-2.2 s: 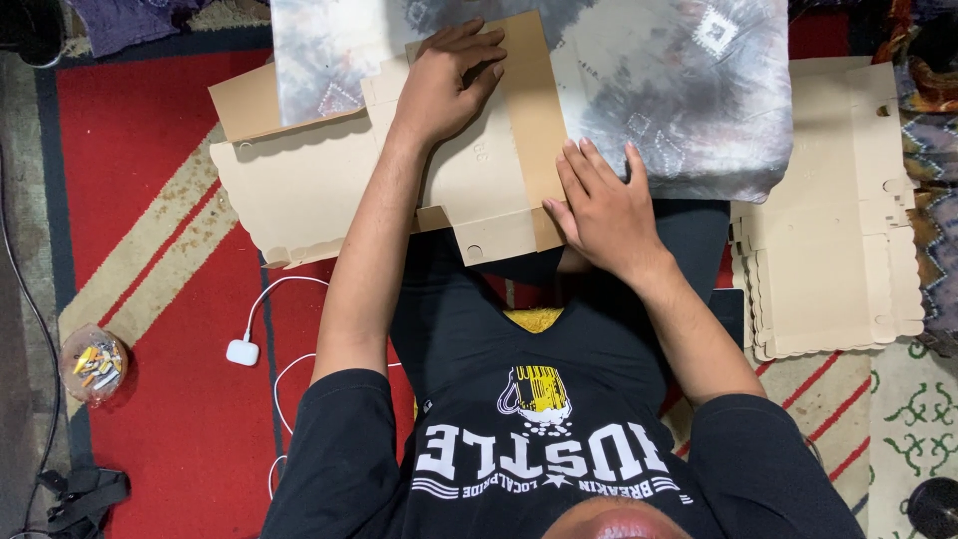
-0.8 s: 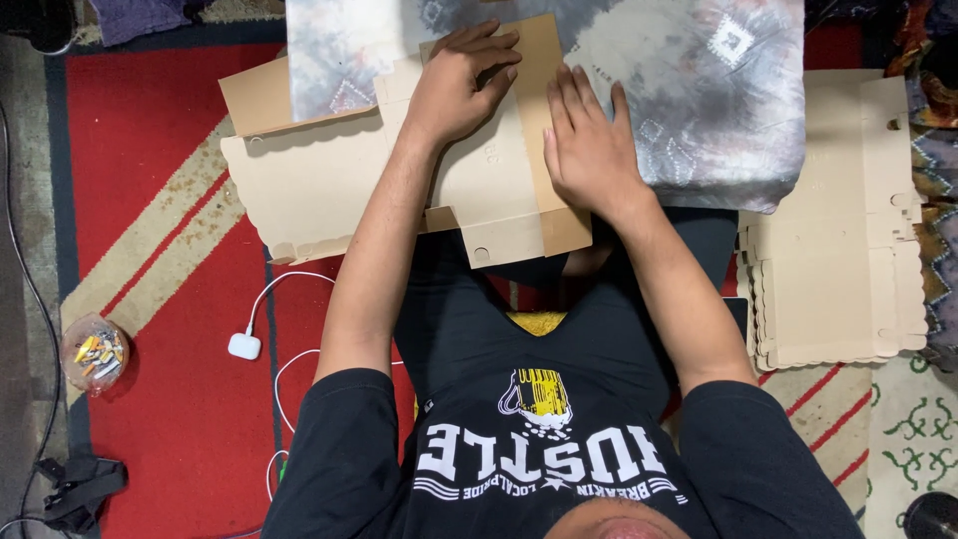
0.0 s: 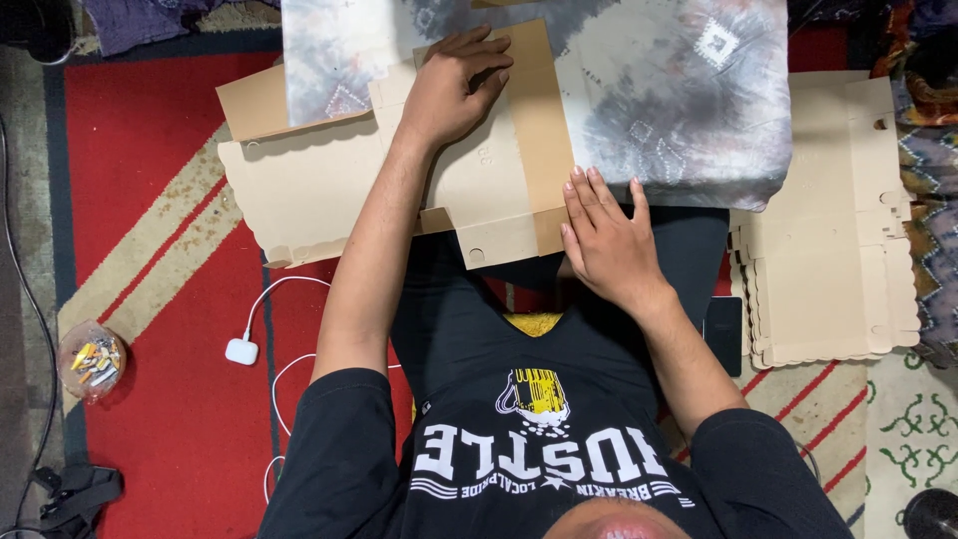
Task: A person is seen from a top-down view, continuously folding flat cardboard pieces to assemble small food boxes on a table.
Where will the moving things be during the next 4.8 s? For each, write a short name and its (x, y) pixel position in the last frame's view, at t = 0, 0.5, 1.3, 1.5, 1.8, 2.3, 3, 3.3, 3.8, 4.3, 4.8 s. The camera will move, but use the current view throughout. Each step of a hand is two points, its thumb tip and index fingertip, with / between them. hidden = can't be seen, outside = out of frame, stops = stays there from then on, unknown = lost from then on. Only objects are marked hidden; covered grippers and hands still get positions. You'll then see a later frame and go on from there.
right hand: (565, 227)/(565, 184) (540, 164)/(549, 116) (526, 70)/(530, 22) (527, 76)/(532, 27) (539, 127)/(543, 79) (560, 196)/(561, 157) (558, 240)/(570, 196) (550, 220)/(566, 174) (535, 111)/(544, 63) (533, 76)/(531, 30) (542, 139)/(548, 91)

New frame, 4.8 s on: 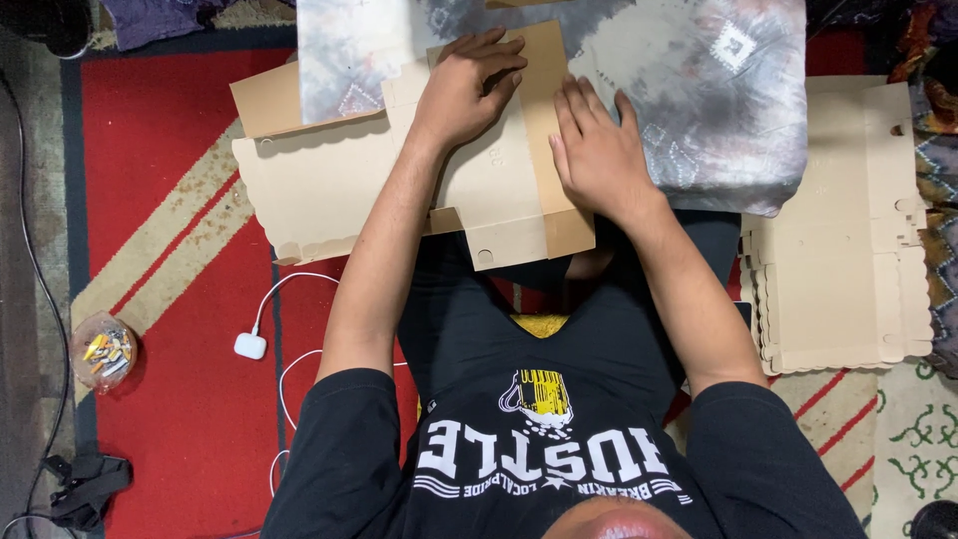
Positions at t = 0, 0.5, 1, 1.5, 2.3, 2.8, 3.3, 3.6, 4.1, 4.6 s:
right hand: (552, 137)/(559, 89) (572, 208)/(574, 168) (567, 228)/(580, 187) (542, 115)/(553, 71) (561, 166)/(564, 120) (532, 245)/(571, 171) (529, 246)/(558, 176) (549, 211)/(565, 175) (570, 188)/(587, 140) (572, 179)/(591, 137)

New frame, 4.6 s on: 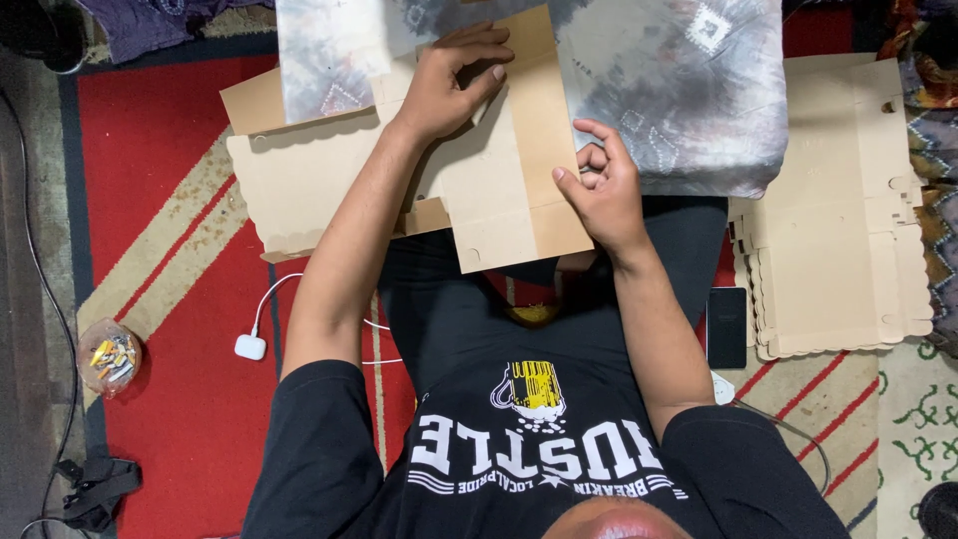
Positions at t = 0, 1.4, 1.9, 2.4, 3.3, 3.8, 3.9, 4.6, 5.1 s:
flat cardboard box blank: (458, 154) (546, 139) (505, 132) (463, 139) (462, 140) (460, 144) (458, 143) (452, 149) (444, 158)
left hand: (503, 68)/(511, 52) (523, 199)/(529, 143) (509, 184)/(525, 141) (443, 130)/(437, 100) (437, 143)/(406, 108) (406, 243)/(412, 175) (401, 221)/(413, 197) (432, 243)/(420, 238) (434, 65)/(433, 72)
right hand: (559, 170)/(575, 127) (646, 144)/(686, 69) (513, 177)/(515, 84) (485, 168)/(494, 106) (488, 166)/(497, 106) (490, 167)/(499, 105) (491, 167)/(500, 106) (482, 149)/(493, 90) (451, 133)/(450, 74)

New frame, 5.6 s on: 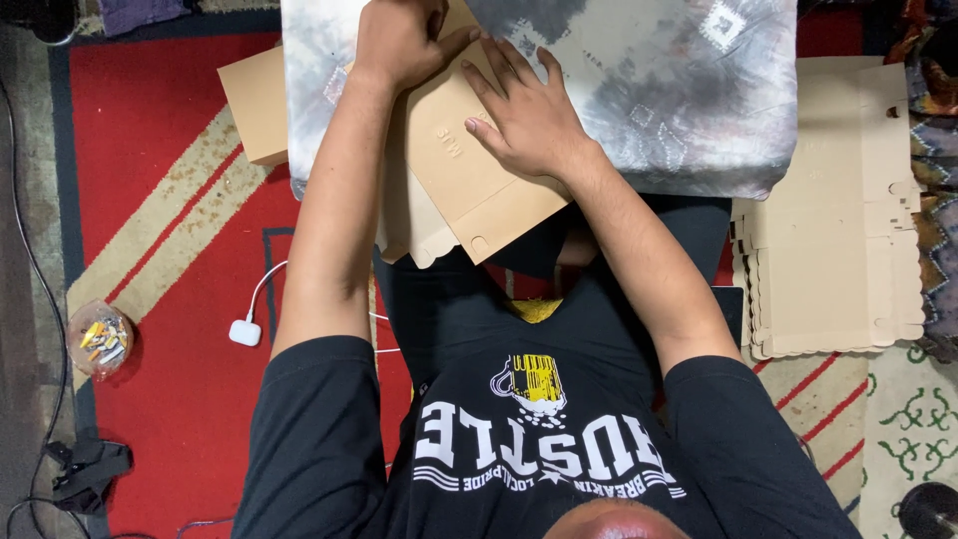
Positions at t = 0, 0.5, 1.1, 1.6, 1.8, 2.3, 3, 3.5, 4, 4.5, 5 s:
right hand: (468, 123)/(463, 65) (471, 115)/(468, 67) (468, 115)/(460, 63) (486, 132)/(491, 72) (505, 146)/(505, 89) (541, 183)/(535, 135) (544, 199)/(548, 152) (492, 130)/(498, 74) (475, 103)/(478, 52) (499, 130)/(498, 86) (544, 181)/(538, 146)

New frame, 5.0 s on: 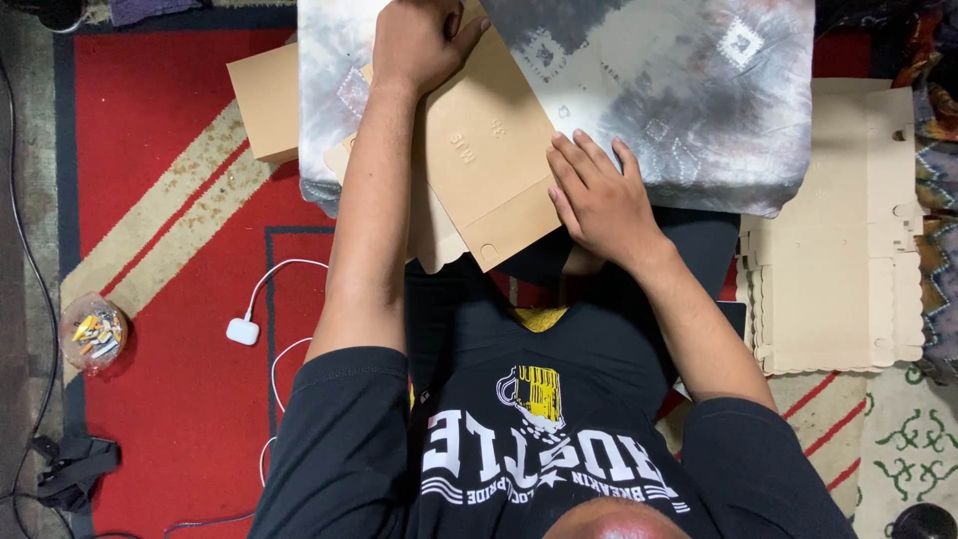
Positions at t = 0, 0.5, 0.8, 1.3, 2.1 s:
right hand: (554, 187)/(549, 152) (570, 211)/(567, 178) (555, 204)/(557, 162) (510, 139)/(517, 88) (493, 98)/(491, 51)

